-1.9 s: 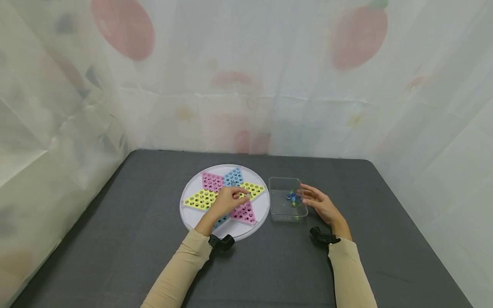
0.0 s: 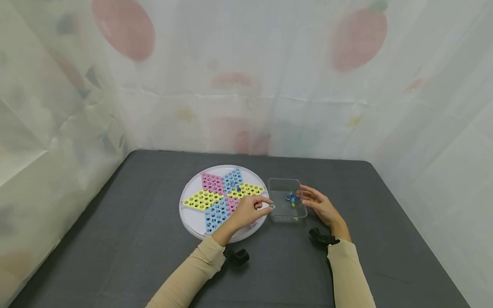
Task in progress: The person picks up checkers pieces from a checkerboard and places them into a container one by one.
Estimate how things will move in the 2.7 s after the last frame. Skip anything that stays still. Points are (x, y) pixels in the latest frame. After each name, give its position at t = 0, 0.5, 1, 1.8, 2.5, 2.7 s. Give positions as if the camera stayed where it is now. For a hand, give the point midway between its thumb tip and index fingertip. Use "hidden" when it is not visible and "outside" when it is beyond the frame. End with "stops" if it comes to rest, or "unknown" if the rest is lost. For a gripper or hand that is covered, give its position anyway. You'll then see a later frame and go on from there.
clear greenish glass marble: (273, 206) (273, 206) (274, 207) (274, 208) (294, 210) (294, 210)
left hand: (268, 208) (270, 209) (270, 209) (270, 209) (263, 202) (258, 195)

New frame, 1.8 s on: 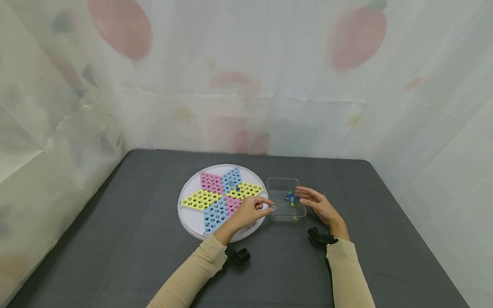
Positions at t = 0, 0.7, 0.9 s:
clear greenish glass marble: (273, 207) (293, 209) (293, 209)
left hand: (269, 209) (262, 201) (257, 195)

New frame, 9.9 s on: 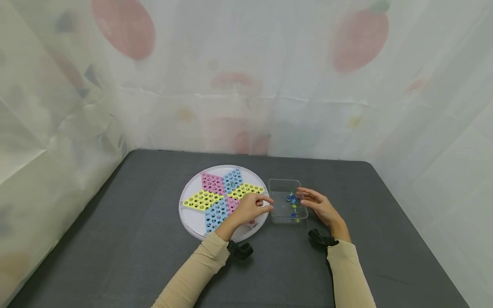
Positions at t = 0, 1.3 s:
left hand: (268, 206) (243, 186)

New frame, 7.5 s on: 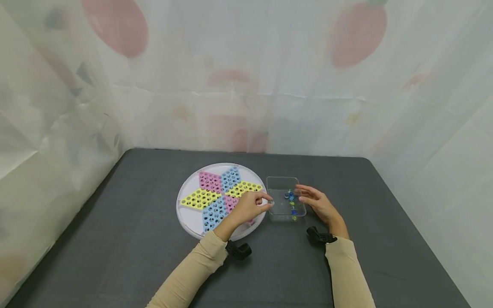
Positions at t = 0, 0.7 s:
clear glass marble: (272, 202) (286, 197)

